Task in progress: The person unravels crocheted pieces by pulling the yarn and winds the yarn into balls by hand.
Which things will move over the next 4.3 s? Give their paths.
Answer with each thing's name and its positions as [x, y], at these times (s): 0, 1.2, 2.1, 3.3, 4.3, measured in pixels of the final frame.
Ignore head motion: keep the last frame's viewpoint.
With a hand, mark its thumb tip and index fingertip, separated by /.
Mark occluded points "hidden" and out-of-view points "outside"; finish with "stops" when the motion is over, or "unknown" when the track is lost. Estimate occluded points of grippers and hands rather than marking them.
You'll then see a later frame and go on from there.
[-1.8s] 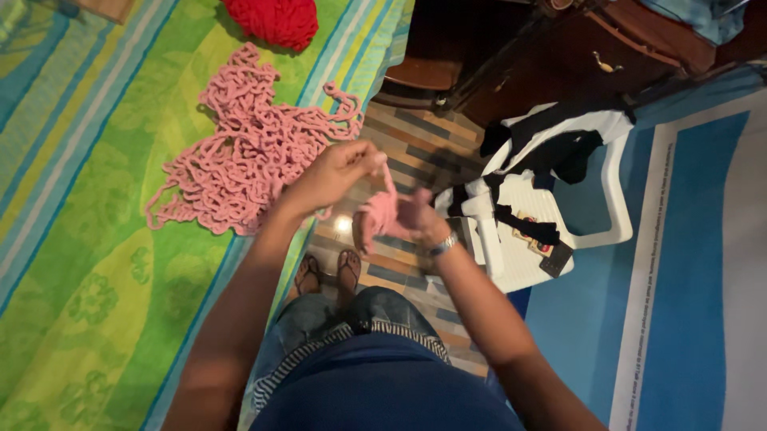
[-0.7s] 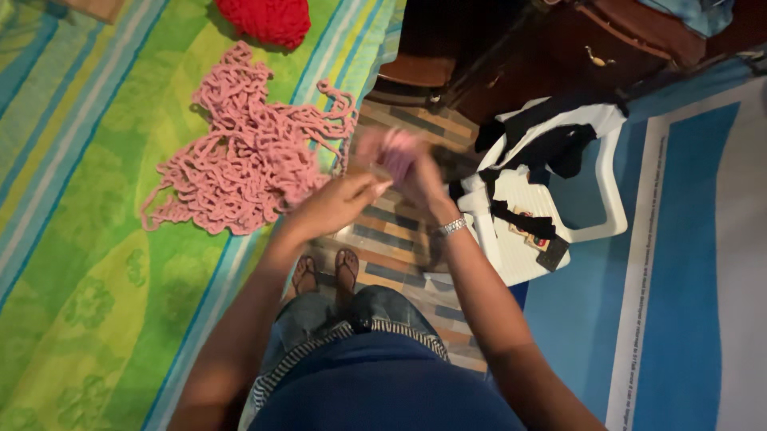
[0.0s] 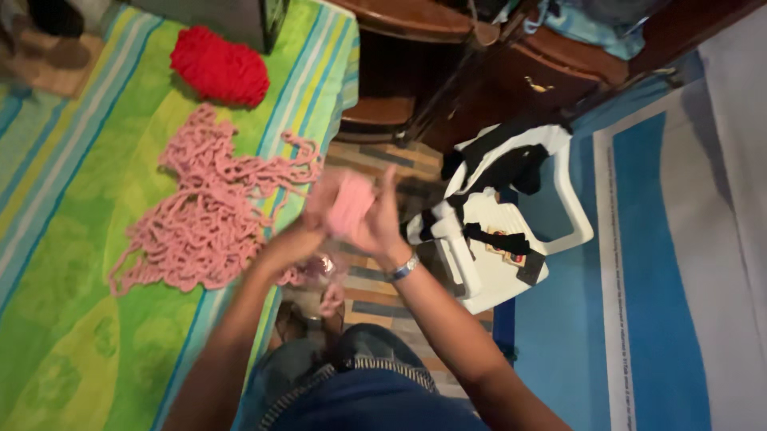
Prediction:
pink yarn bundle: [350, 205] [421, 182] [384, 180] [363, 213] [395, 159]
left hand: [337, 216]/[343, 215] [231, 178]/[223, 179] [360, 227]/[362, 227] [357, 204]/[356, 213] [369, 198]/[366, 209]
right hand: [390, 177]/[335, 189] [396, 191]/[396, 192] [405, 163]/[364, 172] [413, 172]/[346, 195] [448, 139]/[370, 136]

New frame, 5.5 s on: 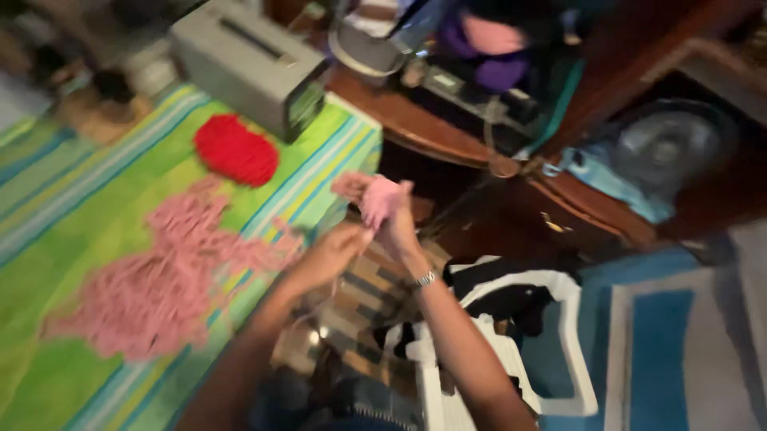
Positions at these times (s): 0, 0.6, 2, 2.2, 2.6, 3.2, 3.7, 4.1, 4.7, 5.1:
pink yarn bundle: [379, 201] [296, 227] [333, 222] [308, 281] [325, 226] [320, 266] [317, 277] [318, 254] [396, 232] [347, 211]
left hand: [364, 237]/[364, 241] [271, 206]/[271, 218] [318, 270]/[314, 277] [300, 238]/[294, 250] [307, 256]/[305, 273] [311, 225]/[304, 239] [308, 229]/[304, 242] [311, 256]/[315, 262] [206, 229]/[204, 224] [318, 252]/[319, 272]
right hand: [410, 187]/[353, 203] [318, 177]/[285, 219] [374, 202]/[309, 203] [325, 227]/[288, 268] [367, 207]/[315, 213] [344, 215]/[299, 239] [333, 223]/[293, 268] [338, 210]/[302, 244] [404, 218]/[383, 211] [372, 186]/[330, 181]

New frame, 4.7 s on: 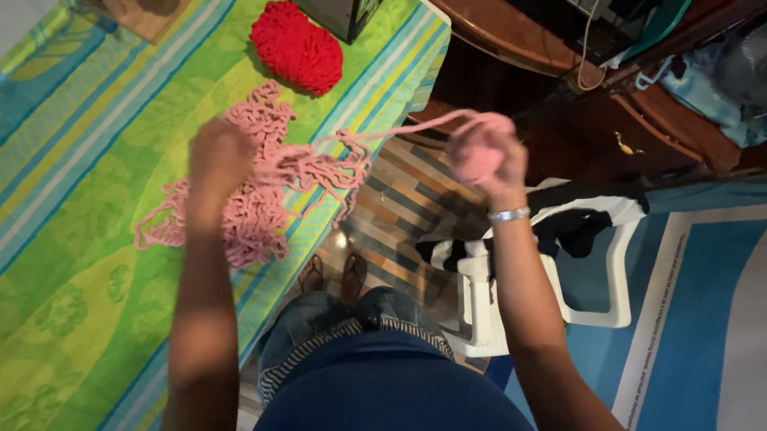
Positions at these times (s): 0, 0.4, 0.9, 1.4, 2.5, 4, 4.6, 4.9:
pink yarn bundle: [479, 151] [431, 123] [426, 168] [423, 152] [402, 192] [392, 199] [412, 165] [399, 212]
left hand: [268, 141]/[265, 136] [396, 169]/[393, 191] [367, 157]/[369, 174] [372, 167]/[381, 134] [399, 153]/[401, 162] [397, 157]/[400, 173] [407, 189]/[403, 199] [386, 155]/[383, 169]
right hand: [494, 134]/[470, 125] [467, 94]/[414, 88] [492, 129]/[419, 171] [450, 119]/[422, 112] [432, 143]/[378, 184] [419, 151]/[366, 189] [463, 144]/[409, 151] [424, 165]/[378, 198]

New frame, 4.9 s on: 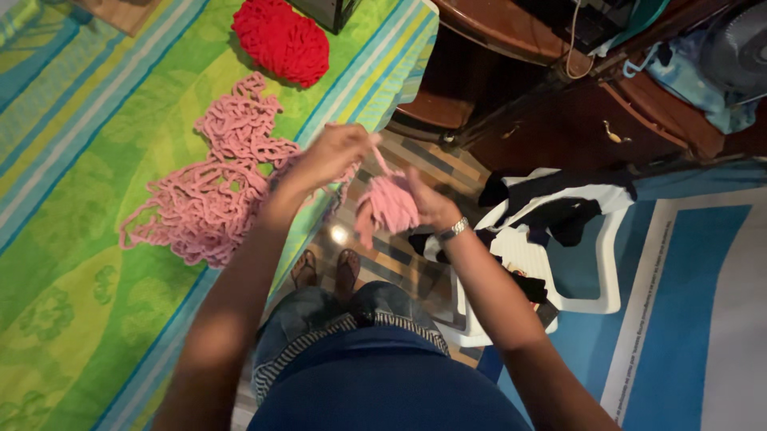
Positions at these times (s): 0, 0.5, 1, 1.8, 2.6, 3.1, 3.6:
pink yarn bundle: [391, 204] [382, 201] [377, 195] [412, 140] [396, 143] [417, 124] [411, 141]
left hand: [375, 145]/[372, 160] [379, 144]/[377, 157] [376, 141]/[377, 156] [376, 175]/[375, 187] [374, 165]/[376, 176] [390, 180]/[378, 188] [388, 179]/[376, 185]
right hand: [414, 155]/[368, 190] [401, 146]/[360, 177] [400, 147]/[353, 193] [421, 114]/[371, 136] [447, 110]/[375, 121] [474, 104]/[401, 95] [462, 103]/[385, 105]

